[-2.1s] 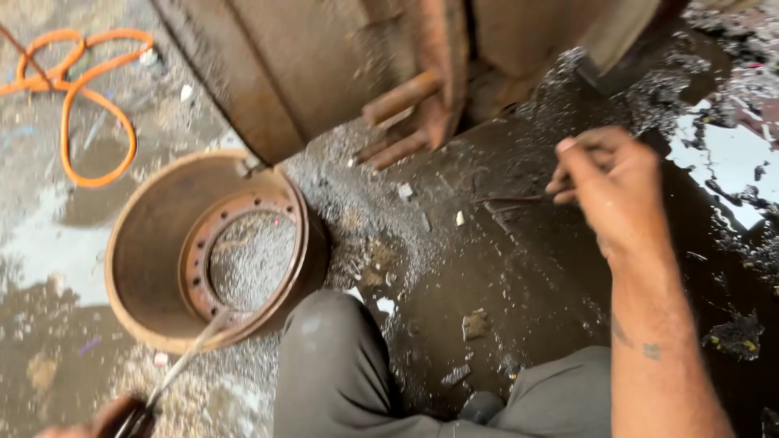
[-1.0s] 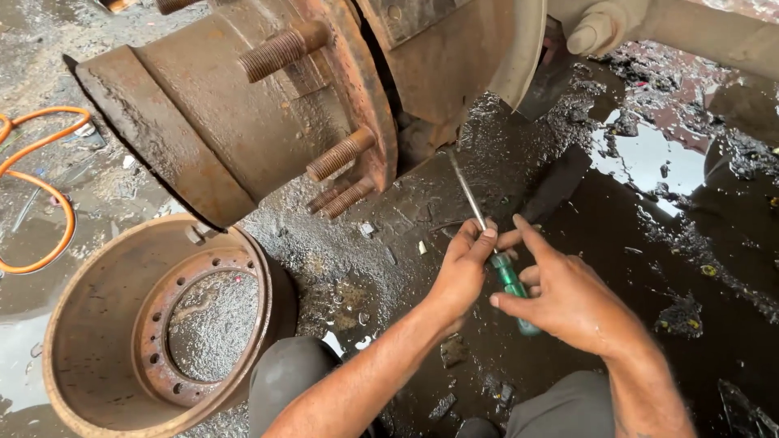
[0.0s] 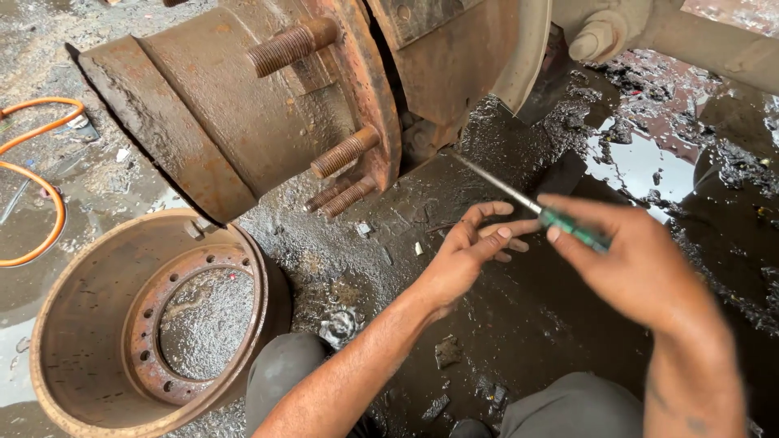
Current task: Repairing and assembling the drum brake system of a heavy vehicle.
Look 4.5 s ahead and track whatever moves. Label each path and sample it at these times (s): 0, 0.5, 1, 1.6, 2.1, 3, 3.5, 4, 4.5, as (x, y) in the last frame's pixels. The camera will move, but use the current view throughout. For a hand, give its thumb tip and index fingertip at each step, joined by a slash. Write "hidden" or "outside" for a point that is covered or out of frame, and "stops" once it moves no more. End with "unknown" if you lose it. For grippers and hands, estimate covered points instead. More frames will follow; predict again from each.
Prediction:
green-handled screwdriver: (538, 212) (495, 178) (525, 199) (490, 231) (512, 222) (521, 215) (484, 229) (468, 208) (454, 221)
left hand: (505, 229)/(510, 209) (502, 238)/(507, 219) (495, 239)/(497, 223) (481, 233)/(462, 196) (464, 240)/(447, 174) (465, 246)/(448, 176) (473, 242)/(443, 185) (487, 210)/(477, 219) (468, 226)/(467, 246)
right hand: (554, 239)/(544, 203) (491, 182)/(488, 165) (531, 215)/(526, 191) (487, 255)/(494, 240) (499, 240)/(522, 257) (502, 231)/(513, 243) (472, 238)/(469, 246) (469, 241)/(468, 249) (446, 248)/(440, 252)

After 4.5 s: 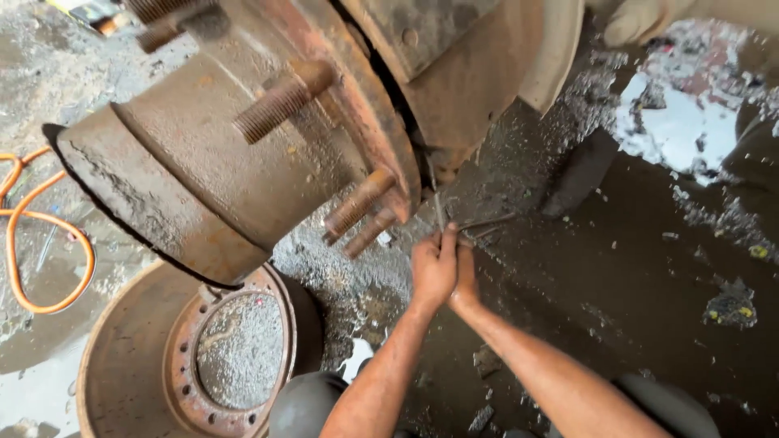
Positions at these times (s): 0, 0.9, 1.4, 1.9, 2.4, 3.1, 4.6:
green-handled screwdriver: (441, 219) (485, 209) (483, 165) (479, 163) (482, 158) (485, 146) (575, 152)
left hand: (451, 225)/(455, 244) (497, 234)/(510, 253) (498, 188)/(510, 213) (495, 183)/(510, 202) (499, 174)/(512, 184) (511, 162)/(527, 189) (538, 92)/(569, 131)
right hand: (438, 246)/(433, 251) (481, 251)/(477, 255) (473, 220)/(477, 225) (473, 210)/(472, 221) (476, 202)/(476, 213) (492, 197)/(493, 200) (624, 185)/(606, 144)

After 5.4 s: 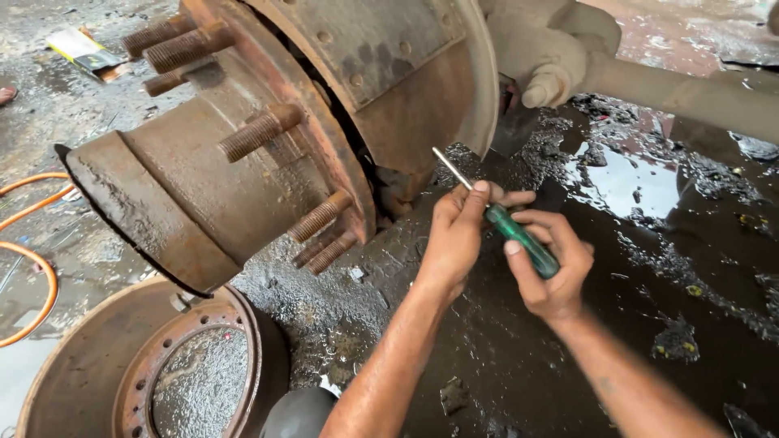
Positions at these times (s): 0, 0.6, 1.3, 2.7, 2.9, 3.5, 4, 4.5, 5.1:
green-handled screwdriver: (491, 209) (511, 221) (522, 157) (525, 199) (531, 192) (527, 188) (472, 192) (487, 188) (485, 184)
left hand: (483, 180)/(501, 197) (523, 212)/(525, 211) (507, 136)/(530, 174) (447, 52)/(462, 24) (447, 56)/(461, 25) (456, 51)/(468, 20) (453, 55)/(469, 22) (474, 155)/(484, 133) (436, 219)/(404, 194)
right hand: (514, 238)/(521, 214) (572, 262)/(579, 247) (624, 148)/(616, 135) (572, 227)/(576, 201) (580, 225)/(582, 206) (570, 237)/(573, 224) (476, 207)/(474, 192) (487, 201)/(483, 188) (489, 199)/(485, 187)

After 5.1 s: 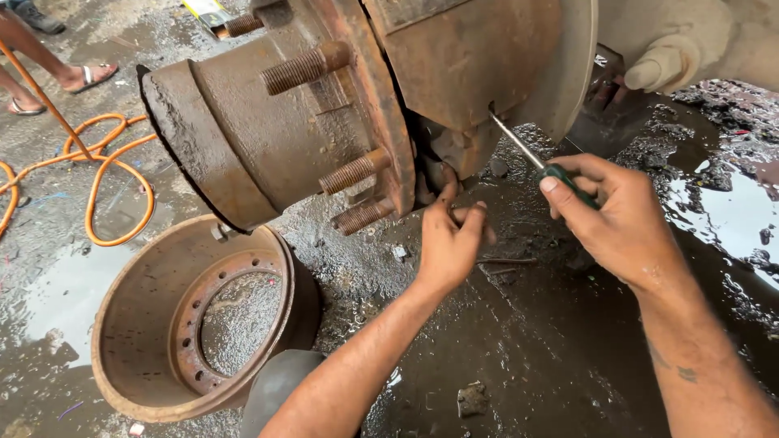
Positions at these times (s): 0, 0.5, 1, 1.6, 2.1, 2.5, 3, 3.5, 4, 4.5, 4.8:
green-handled screwdriver: (544, 168) (543, 174) (550, 176) (565, 186) (565, 187) (566, 153) (577, 141) (543, 133) (530, 124) (536, 125) (546, 131)
left hand: (479, 207)/(445, 176) (487, 193)/(438, 144) (488, 192)/(444, 142) (489, 198)/(446, 139) (489, 199)/(450, 138) (487, 206)/(453, 138) (490, 203)/(459, 135) (484, 206)/(457, 137) (482, 204)/(450, 139) (488, 211)/(449, 142) (489, 216)/(436, 157)
right hand: (546, 186)/(544, 171) (549, 190)/(546, 179) (554, 194)/(551, 182) (570, 210)/(571, 190) (549, 225)/(569, 221) (519, 157)/(508, 162) (535, 157)/(537, 163) (508, 127)/(509, 144) (492, 120)/(494, 125) (499, 117)/(502, 127) (510, 112)/(511, 129)

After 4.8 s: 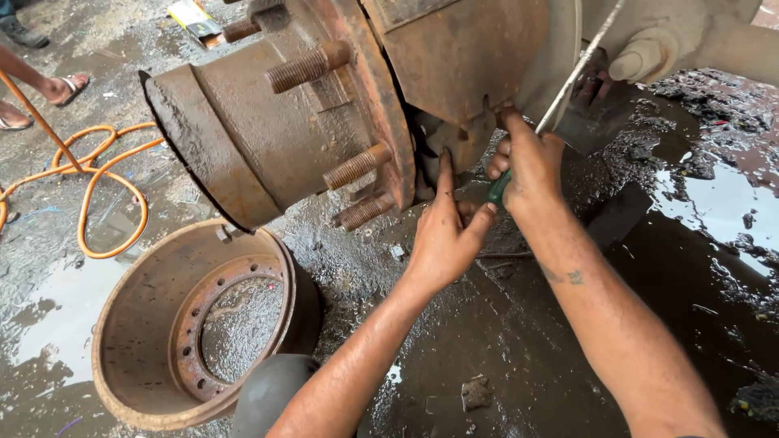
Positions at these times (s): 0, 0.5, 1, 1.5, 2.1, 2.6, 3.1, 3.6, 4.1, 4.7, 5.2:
green-handled screwdriver: (542, 125) (539, 125) (538, 125) (551, 142) (517, 198) (543, 186) (566, 197) (567, 189) (578, 195) (570, 173) (555, 198)
small rusty brake shoe roller: (461, 133) (461, 133) (444, 141) (447, 148) (451, 146) (456, 149) (463, 144) (460, 146) (454, 146) stops
left hand: (487, 211)/(432, 153) (478, 201)/(424, 149) (461, 159)/(435, 136) (456, 151)/(446, 149) (453, 150)/(440, 144) (456, 152)/(442, 145) (453, 151)/(438, 146) (449, 154)/(436, 152) (443, 156)/(429, 154) (443, 154)/(428, 145) (453, 151)/(435, 139)
right hand: (505, 106)/(507, 124) (498, 123)/(504, 129) (501, 122)/(498, 141) (513, 144)/(509, 164) (529, 208)/(516, 228) (557, 192)/(552, 219) (575, 199)/(544, 200) (568, 196)/(542, 192) (580, 206)/(547, 171) (576, 179)/(538, 153) (548, 209)/(522, 170)

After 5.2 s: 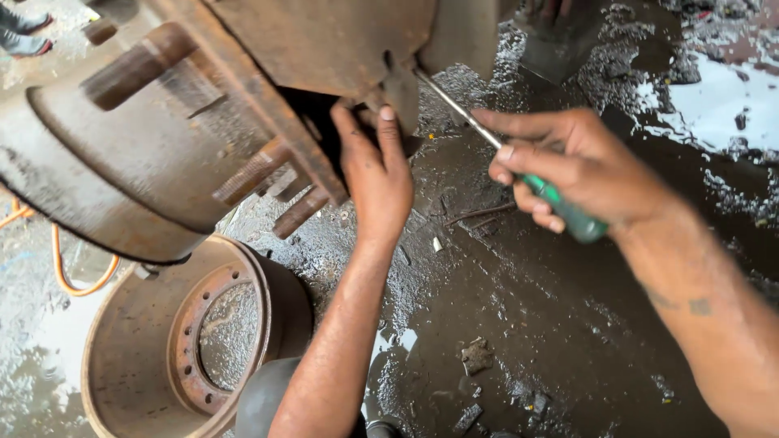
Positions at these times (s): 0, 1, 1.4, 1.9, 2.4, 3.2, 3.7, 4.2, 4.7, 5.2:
green-handled screwdriver: (505, 152) (518, 161) (520, 165) (537, 155) (689, 110) (591, 178) (605, 173) (600, 154) (529, 145) (476, 89)
small rusty brake shoe roller: (370, 105) (357, 105) (358, 114) (342, 119) (412, 137) hidden hidden hidden hidden hidden
left hand: (384, 111)/(364, 98) (363, 112)/(355, 109) (368, 114)/(356, 109) (351, 114)/(348, 104) (409, 147)/(401, 133) outside unknown
right hand: (496, 166)/(465, 122) (514, 171)/(483, 127) (512, 171)/(477, 129) (530, 164)/(494, 113) (662, 144)/(632, 90) (588, 192)/(567, 180) (599, 175)/(576, 162) (606, 165)/(571, 115) (527, 186)/(519, 125) (497, 147)/(491, 22)

